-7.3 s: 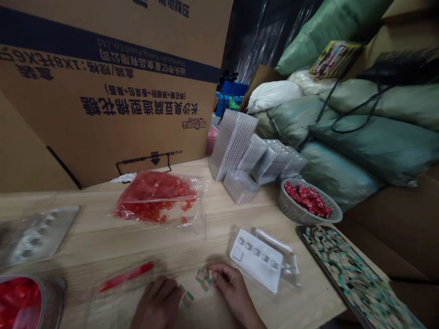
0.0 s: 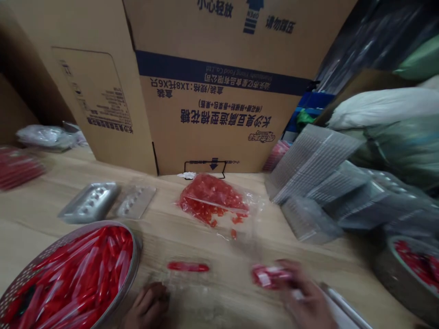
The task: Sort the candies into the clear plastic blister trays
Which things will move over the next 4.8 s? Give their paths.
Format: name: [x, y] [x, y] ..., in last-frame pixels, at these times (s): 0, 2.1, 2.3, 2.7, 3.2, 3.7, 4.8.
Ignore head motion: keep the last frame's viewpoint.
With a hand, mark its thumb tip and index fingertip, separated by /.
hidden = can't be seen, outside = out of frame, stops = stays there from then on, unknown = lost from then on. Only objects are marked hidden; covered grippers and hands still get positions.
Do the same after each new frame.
clear five-cavity blister tray: hidden [211, 243] [213, 256] [219, 256] [202, 243] [213, 250] [220, 271]
small red candy: [233, 234] [233, 234] [233, 234] [233, 234] [234, 238] [235, 243] hidden

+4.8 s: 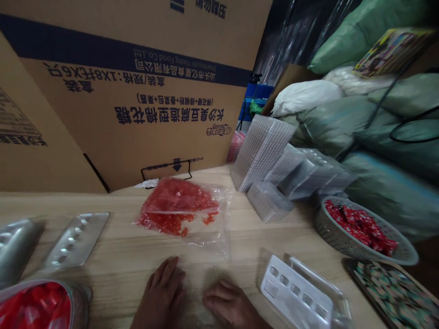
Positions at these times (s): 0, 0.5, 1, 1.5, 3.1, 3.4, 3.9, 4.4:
clear five-cavity blister tray: [195, 291] [188, 294] [187, 311] [187, 311] hidden [189, 298] stops
small red candy: hidden hidden [196, 284] outside [200, 295] stops
small red candy: hidden hidden hidden hidden hidden [208, 220] [197, 265] outside
left hand: [176, 288]/[183, 277] [186, 230]/[192, 235] [203, 294]/[196, 288] outside unknown
right hand: [206, 308]/[199, 308] [205, 304]/[202, 304] [197, 288]/[199, 293] outside [210, 238]/[203, 240] [203, 233]/[201, 229] [197, 269]/[197, 260] outside

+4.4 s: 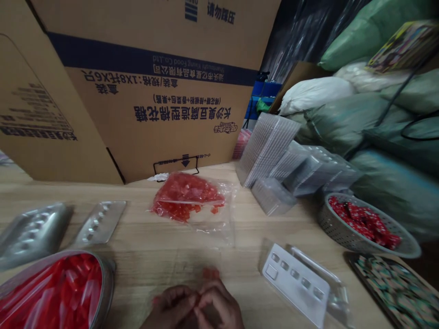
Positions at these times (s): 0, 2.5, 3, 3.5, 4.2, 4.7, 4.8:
clear five-cavity blister tray: [197, 271] [197, 271] [197, 271] [197, 271] [186, 273] [197, 273] [198, 274]
small red candy: [198, 299] [193, 277] stops
small red candy: hidden [187, 320] [185, 315] [187, 320] [189, 288] [190, 271] [189, 271]
right hand: [198, 309]/[196, 311] outside [189, 317]/[189, 307] [183, 319]/[191, 314] [192, 279]/[186, 282] [200, 214]/[195, 211] [198, 218]/[195, 217]

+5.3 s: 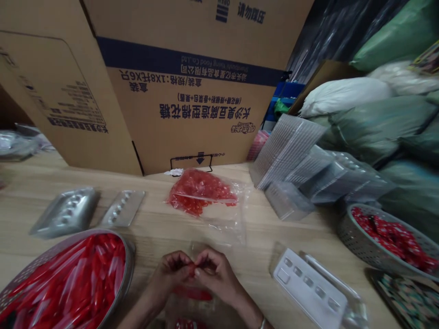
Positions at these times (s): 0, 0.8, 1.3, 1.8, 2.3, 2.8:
clear five-cavity blister tray: [202, 263] [200, 266] [201, 268] [203, 270] [205, 264] [191, 290]
small red candy: [225, 270] [225, 270] [225, 270] [225, 270] [227, 273] [213, 300]
small red candy: [216, 268] [216, 268] [216, 268] [216, 268] [219, 270] [202, 297]
small red candy: [208, 266] [208, 266] [208, 266] [208, 266] [211, 267] [191, 295]
small red candy: [198, 262] [193, 264] [193, 264] [193, 264] [200, 261] [180, 285]
small red candy: [193, 269] hidden hidden [190, 263] [191, 257] [170, 280]
left hand: [193, 263]/[189, 264] [178, 269]/[182, 264] [184, 267]/[188, 264] [183, 259]/[185, 257] [192, 241]/[188, 243] [169, 281]/[170, 269]
right hand: [197, 266]/[197, 263] [212, 260]/[208, 263] [224, 269]/[220, 275] [229, 266]/[224, 267] [230, 254]/[227, 251] [217, 281]/[215, 282]

